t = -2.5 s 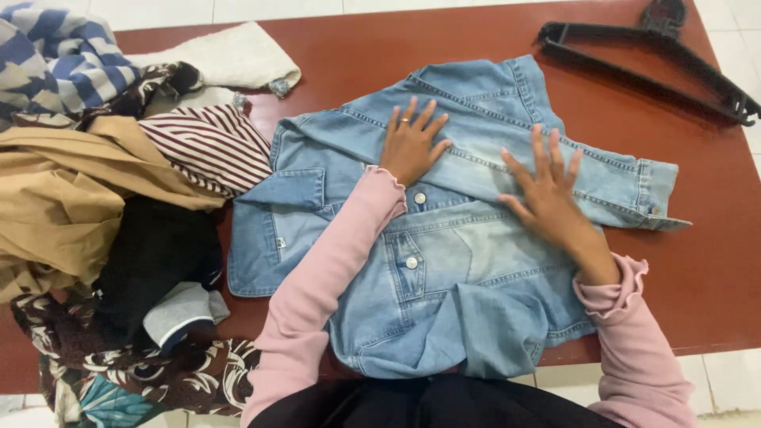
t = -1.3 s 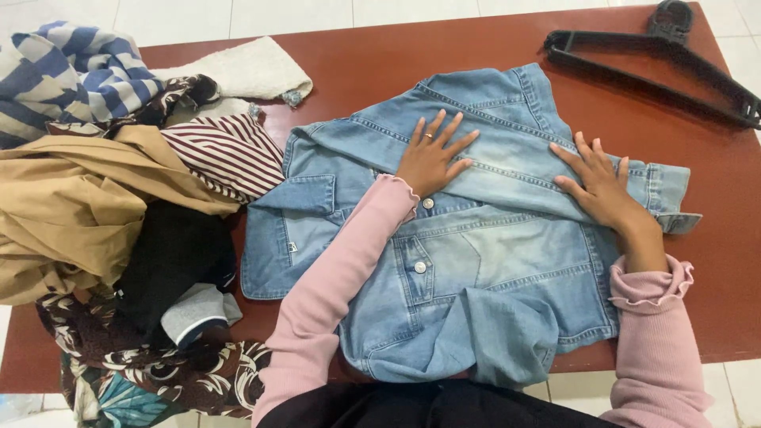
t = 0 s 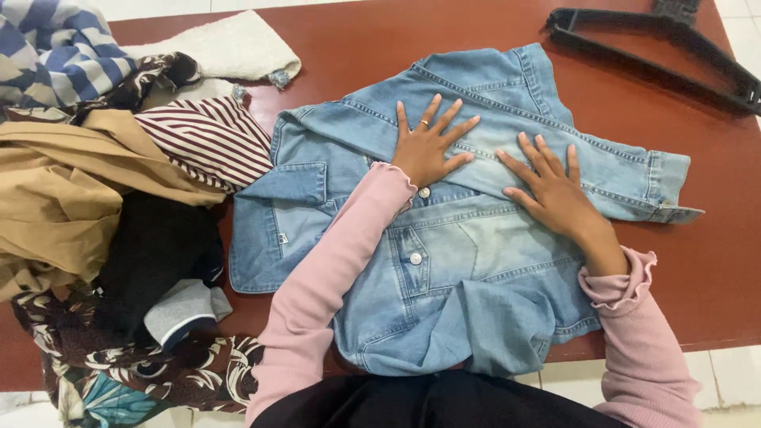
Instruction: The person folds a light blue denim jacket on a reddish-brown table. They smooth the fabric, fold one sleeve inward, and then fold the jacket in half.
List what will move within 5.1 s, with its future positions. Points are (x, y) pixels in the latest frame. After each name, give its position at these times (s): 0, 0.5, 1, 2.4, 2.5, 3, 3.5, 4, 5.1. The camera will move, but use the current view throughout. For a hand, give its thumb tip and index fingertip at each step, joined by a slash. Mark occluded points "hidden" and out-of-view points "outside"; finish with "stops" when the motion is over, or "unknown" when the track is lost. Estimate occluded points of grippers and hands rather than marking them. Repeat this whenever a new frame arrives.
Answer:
left hand: (470, 159)/(475, 123) (468, 158)/(475, 123) (468, 160)/(471, 122) (405, 117)/(398, 83) (397, 118)/(391, 81) (459, 166)/(467, 132) (478, 187)/(499, 168) (472, 161)/(483, 132) (426, 118)/(423, 87)
right hand: (506, 193)/(501, 156) (517, 187)/(514, 153) (561, 188)/(556, 150) (569, 187)/(557, 154) (575, 182)/(562, 157) (519, 200)/(520, 160) (504, 200)/(502, 159) (543, 184)/(538, 150) (548, 184)/(558, 141)

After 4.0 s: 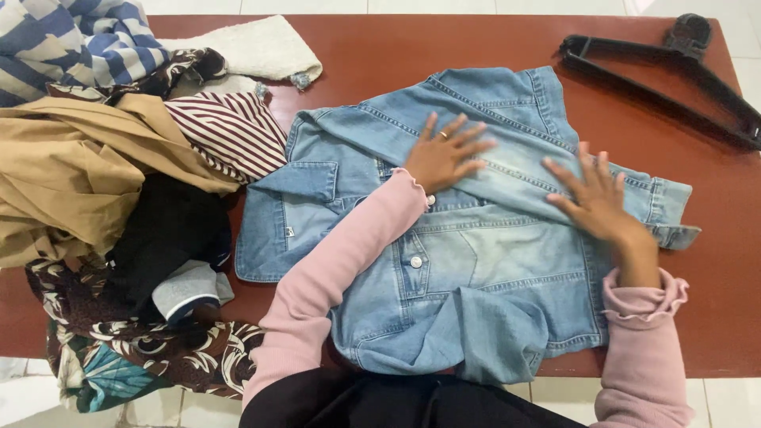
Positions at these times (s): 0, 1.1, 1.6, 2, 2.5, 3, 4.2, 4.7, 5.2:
left hand: (480, 171)/(493, 143) (438, 128)/(437, 98) (438, 127)/(438, 98) (452, 137)/(458, 105) (471, 167)/(485, 141) (466, 171)/(483, 152) (492, 191)/(511, 178) (421, 123)/(425, 93) (418, 124)/(425, 97)
right hand: (549, 197)/(546, 165) (554, 198)/(566, 157) (536, 190)/(534, 157) (538, 190)/(534, 159) (537, 191)/(533, 159) (527, 188)/(556, 138) (518, 184)/(545, 142) (531, 184)/(540, 150) (536, 182)/(540, 151)

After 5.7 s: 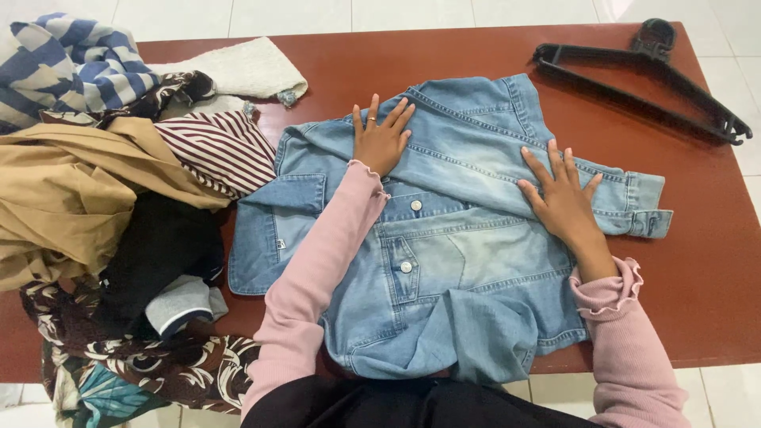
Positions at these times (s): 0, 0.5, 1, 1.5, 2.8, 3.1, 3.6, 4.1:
left hand: (407, 134)/(413, 107) (490, 219)/(508, 197) (422, 140)/(425, 119) (280, 18)/(247, 5) (435, 165)/(453, 146) (430, 162)/(446, 143) (430, 161)/(446, 141) (425, 170)/(450, 161)
right hand: (523, 183)/(525, 154) (496, 196)/(513, 150) (537, 182)/(540, 150) (536, 175)/(543, 144) (482, 203)/(506, 151) (514, 183)/(532, 143) (506, 185)/(512, 150) (533, 166)/(560, 120)

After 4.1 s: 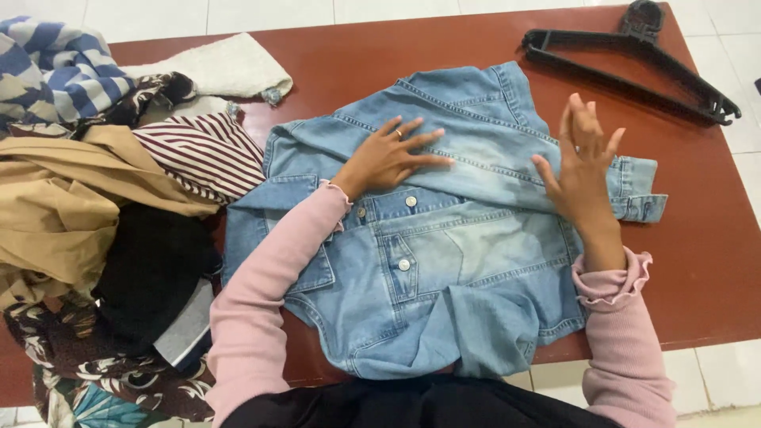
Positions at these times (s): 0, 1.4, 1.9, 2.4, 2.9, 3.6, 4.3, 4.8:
left hand: (419, 165)/(444, 154) (429, 163)/(445, 135) (378, 125)/(381, 97) (389, 127)/(393, 94) (401, 143)/(410, 114) (378, 130)/(379, 100) (378, 131)/(381, 104) (472, 178)/(491, 157)
right hand: (530, 156)/(557, 108) (481, 193)/(489, 136) (507, 178)/(499, 146) (506, 176)/(502, 141) (509, 197)/(504, 156) (556, 160)/(576, 122) (512, 181)/(519, 138) (494, 198)/(498, 162)

